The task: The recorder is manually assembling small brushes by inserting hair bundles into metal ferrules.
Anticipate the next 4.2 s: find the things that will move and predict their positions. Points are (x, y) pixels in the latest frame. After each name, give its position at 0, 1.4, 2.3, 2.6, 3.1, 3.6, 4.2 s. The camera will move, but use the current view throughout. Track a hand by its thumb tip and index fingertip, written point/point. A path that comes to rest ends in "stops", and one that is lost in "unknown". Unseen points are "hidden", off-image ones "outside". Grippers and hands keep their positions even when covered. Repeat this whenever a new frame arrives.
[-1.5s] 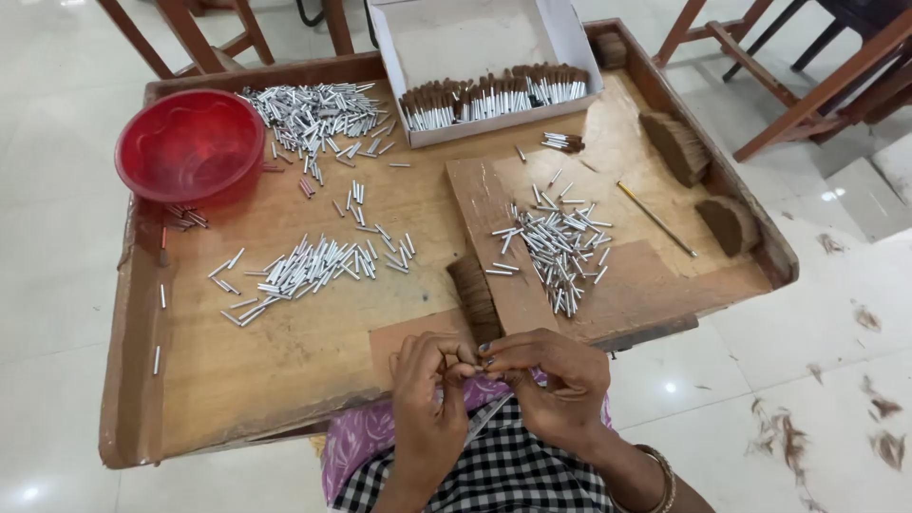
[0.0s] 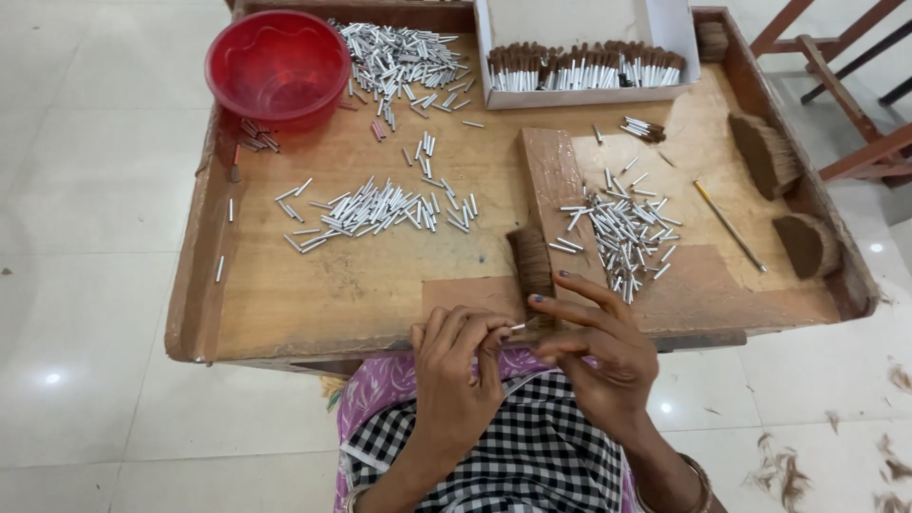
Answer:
small silver metal ferrule: (517, 326) (533, 351) hidden hidden hidden hidden hidden
small tuft of brown hair: hidden hidden hidden hidden (559, 320) (548, 334) (550, 331)
left hand: (503, 329)/(505, 326) (508, 350)/(520, 348) (525, 332)/(505, 277) (533, 307)/(529, 287) (543, 320)/(539, 317) (538, 340)/(536, 335) (452, 254)/(455, 245)
right hand: (539, 345)/(540, 343) (553, 354)/(554, 354) (546, 306)/(548, 291) (544, 306)/(547, 292) (566, 329)/(579, 302) (574, 333)/(560, 324) (590, 334)/(573, 321)

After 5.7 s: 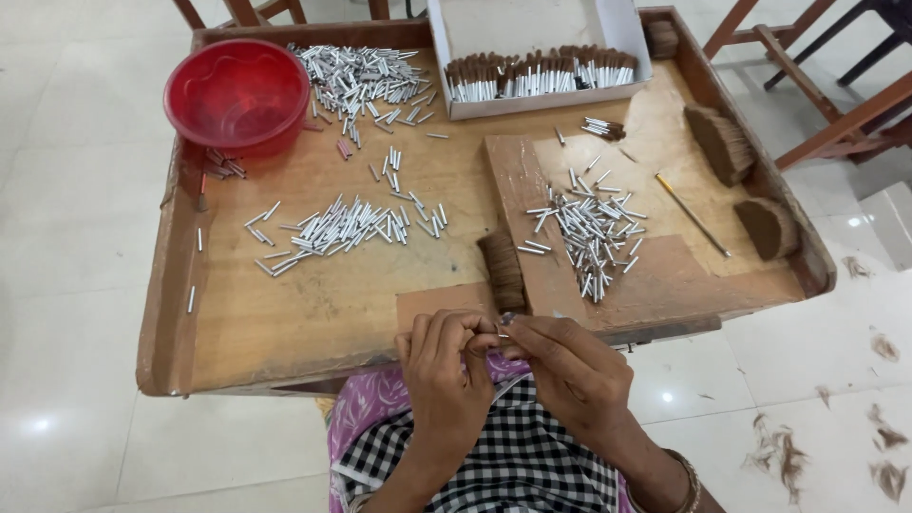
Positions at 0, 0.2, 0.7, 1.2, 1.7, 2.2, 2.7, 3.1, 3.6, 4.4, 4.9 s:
small silver metal ferrule: (503, 336) (490, 331) (468, 344) (409, 327) (425, 334) (465, 348) (491, 351) hidden hidden hidden hidden
small tuft of brown hair: hidden hidden hidden hidden hidden hidden hidden hidden hidden (524, 331) (494, 341)
left hand: (483, 333)/(482, 330) (478, 332)/(477, 332) (460, 342)/(461, 329) (396, 330)/(394, 327) (411, 336)/(411, 332) (450, 343)/(452, 346) (475, 348)/(479, 354) (508, 363)/(480, 303) (496, 322)/(497, 293) (505, 328)/(503, 325) (487, 346)/(483, 343)
right hand: (526, 341)/(514, 323) (527, 342)/(509, 324) (497, 335)/(484, 335) (438, 331)/(428, 302) (452, 342)/(445, 306) (485, 345)/(477, 336) (498, 385)/(508, 315) (538, 313)/(537, 296) (514, 314)/(515, 299) (529, 337)/(535, 304) (520, 339)/(504, 331)

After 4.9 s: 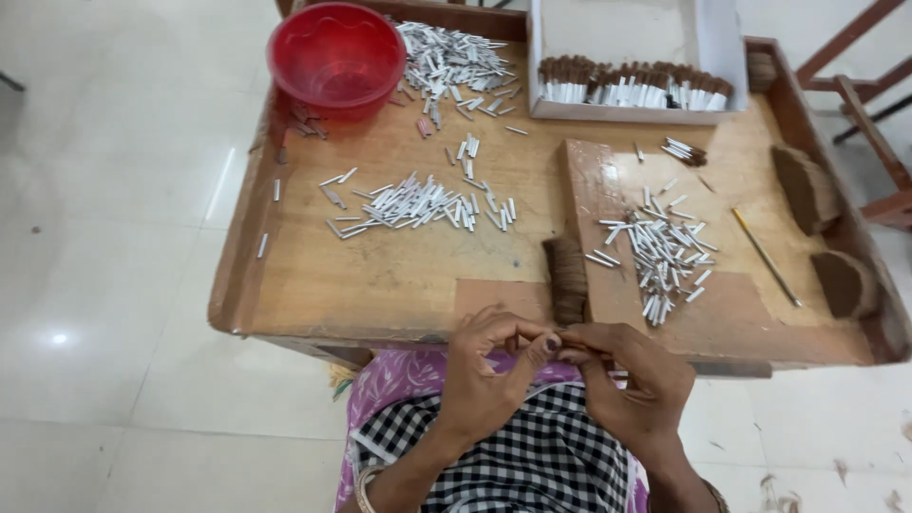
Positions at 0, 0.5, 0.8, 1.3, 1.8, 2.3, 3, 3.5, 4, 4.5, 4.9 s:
small silver metal ferrule: hidden hidden (444, 274) (559, 354) (544, 342) (530, 338) (525, 344) (521, 343) (479, 324) (471, 321) (506, 338)
small tuft of brown hair: (563, 339) (534, 333) (532, 327) (569, 344) (552, 343) (549, 344) (544, 345) (544, 328) (529, 321) hidden hidden
left hand: (555, 343)/(549, 339) (335, 245)/(328, 233) (427, 284)/(427, 275) (547, 346)/(542, 343) (528, 335)/(532, 332) (524, 335)/(521, 331) (488, 347)/(498, 332) (487, 343)/(493, 332) (454, 325)/(456, 316) (446, 324)/(447, 317) (485, 334)/(483, 330)
right hand: (588, 342)/(577, 331) (556, 330)/(539, 323) (551, 334)/(540, 326) (587, 350)/(585, 344) (572, 351)/(566, 333) (554, 338)/(550, 323) (565, 339)/(552, 330) (574, 337)/(555, 323) (555, 319)/(537, 315) (528, 324)/(504, 298) (532, 336)/(522, 323)

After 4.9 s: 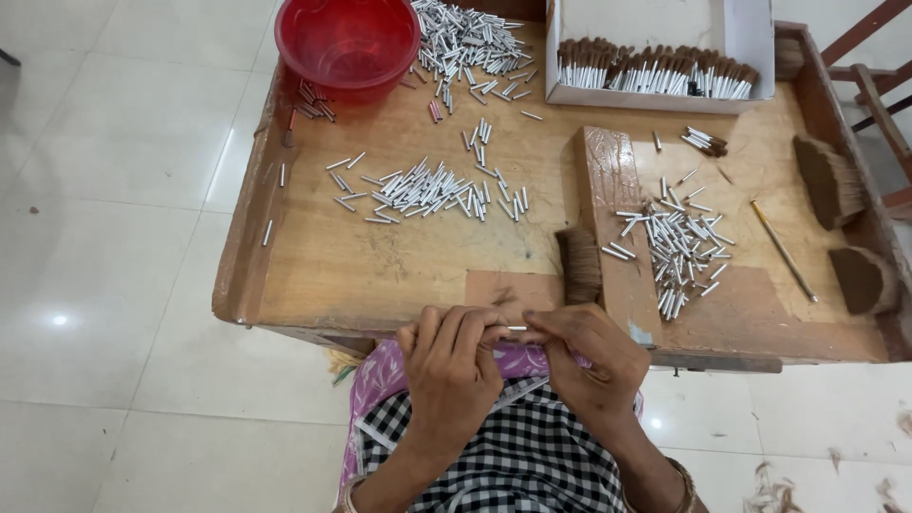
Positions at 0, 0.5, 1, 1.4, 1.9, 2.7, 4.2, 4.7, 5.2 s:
small silver metal ferrule: (516, 329) (550, 352) (573, 360) (566, 355) (613, 321) hidden hidden hidden hidden
small tuft of brown hair: hidden hidden hidden hidden hidden hidden (602, 306) (590, 330) (566, 350)
left hand: (494, 325)/(492, 321) (517, 345)/(529, 348) (544, 351)/(552, 354) (537, 346)/(545, 353) (530, 320)/(514, 291) (569, 302)/(570, 278) (597, 306)/(593, 295) (577, 329)/(583, 334) (563, 355)/(552, 351)
right hand: (542, 327)/(533, 314) (570, 349)/(567, 343) (601, 360)/(592, 353) (590, 356)/(594, 345) (644, 316)/(641, 324) (615, 328)/(623, 312) (612, 315)/(620, 310) (628, 331)/(615, 319) (581, 352)/(571, 341)

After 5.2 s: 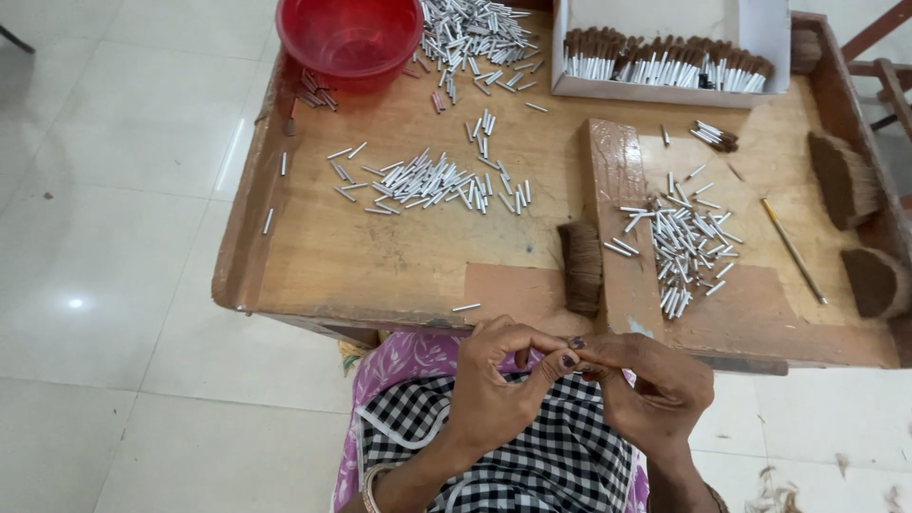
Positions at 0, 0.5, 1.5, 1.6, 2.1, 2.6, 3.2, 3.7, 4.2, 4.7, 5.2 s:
small silver metal ferrule: (466, 306) (541, 339) (548, 340) (548, 339) (564, 350) hidden hidden hidden hidden hidden hidden
small silver metal ferrule: hidden hidden hidden hidden hidden hidden hidden hidden hidden (476, 239) (586, 353)
small tuft of brown hair: (577, 353) (554, 334) (561, 341) (562, 339) hidden hidden hidden hidden hidden hidden hidden
small tuft of brown hair: hidden hidden hidden hidden hidden hidden (600, 302) (612, 334) (585, 337) (586, 333) (597, 345)
left hand: (574, 358)/(562, 353) (525, 337)/(524, 337) (536, 336)/(536, 333) (537, 333)/(535, 333) (547, 336)/(549, 341) (578, 340)/(569, 278) (586, 297)/(582, 274) (604, 334)/(600, 329) (576, 345)/(573, 334) (462, 237)/(462, 230) (579, 343)/(572, 343)
right hand: (593, 356)/(583, 344) (570, 343)/(565, 338) (585, 349)/(576, 336) (576, 352)/(570, 334) (606, 346)/(594, 343) (594, 308)/(600, 293) (611, 312)/(620, 300) (630, 338)/(623, 329) (615, 334)/(601, 328) (607, 333)/(600, 328) (613, 351)/(614, 349)

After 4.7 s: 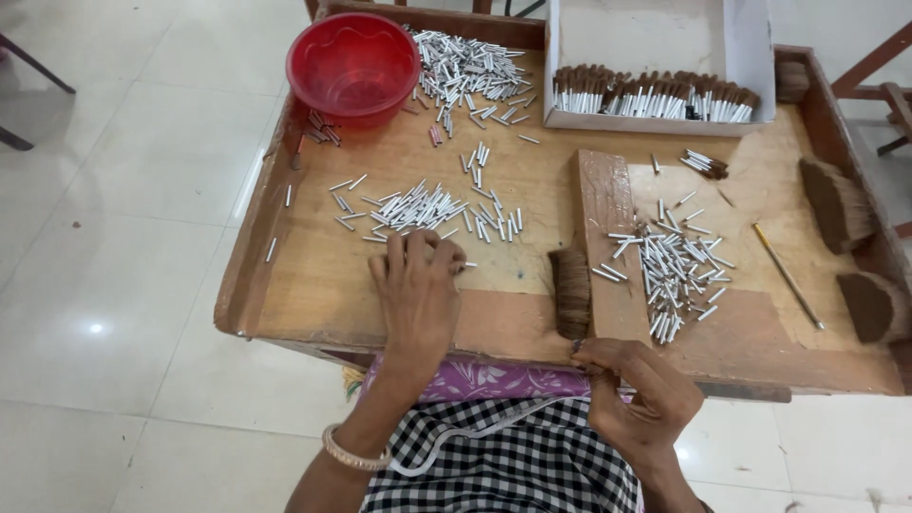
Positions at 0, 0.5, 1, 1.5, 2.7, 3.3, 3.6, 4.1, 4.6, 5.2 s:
small silver metal ferrule: (469, 265) (572, 374) (566, 362) (561, 356) hidden hidden hidden hidden hidden hidden
small tuft of brown hair: hidden hidden hidden hidden hidden hidden (597, 342) (587, 365) (530, 331) (530, 336)
left hand: (455, 263)/(455, 257) (566, 364)/(559, 365) (544, 354)/(548, 352) (540, 348)/(540, 348) (564, 358)/(553, 299) (573, 321)/(569, 308) (587, 342)/(586, 332) (574, 359)/(578, 363) (516, 338)/(511, 333) (513, 338)/(508, 333)
right hand: (595, 355)/(587, 350) (600, 372)/(598, 370) (596, 372)/(591, 353) (593, 368)/(591, 334) (612, 332)/(623, 317) (587, 327)/(593, 318) (595, 351)/(610, 344) (625, 361)/(611, 358) (591, 337)/(613, 297) (596, 300)/(598, 292)

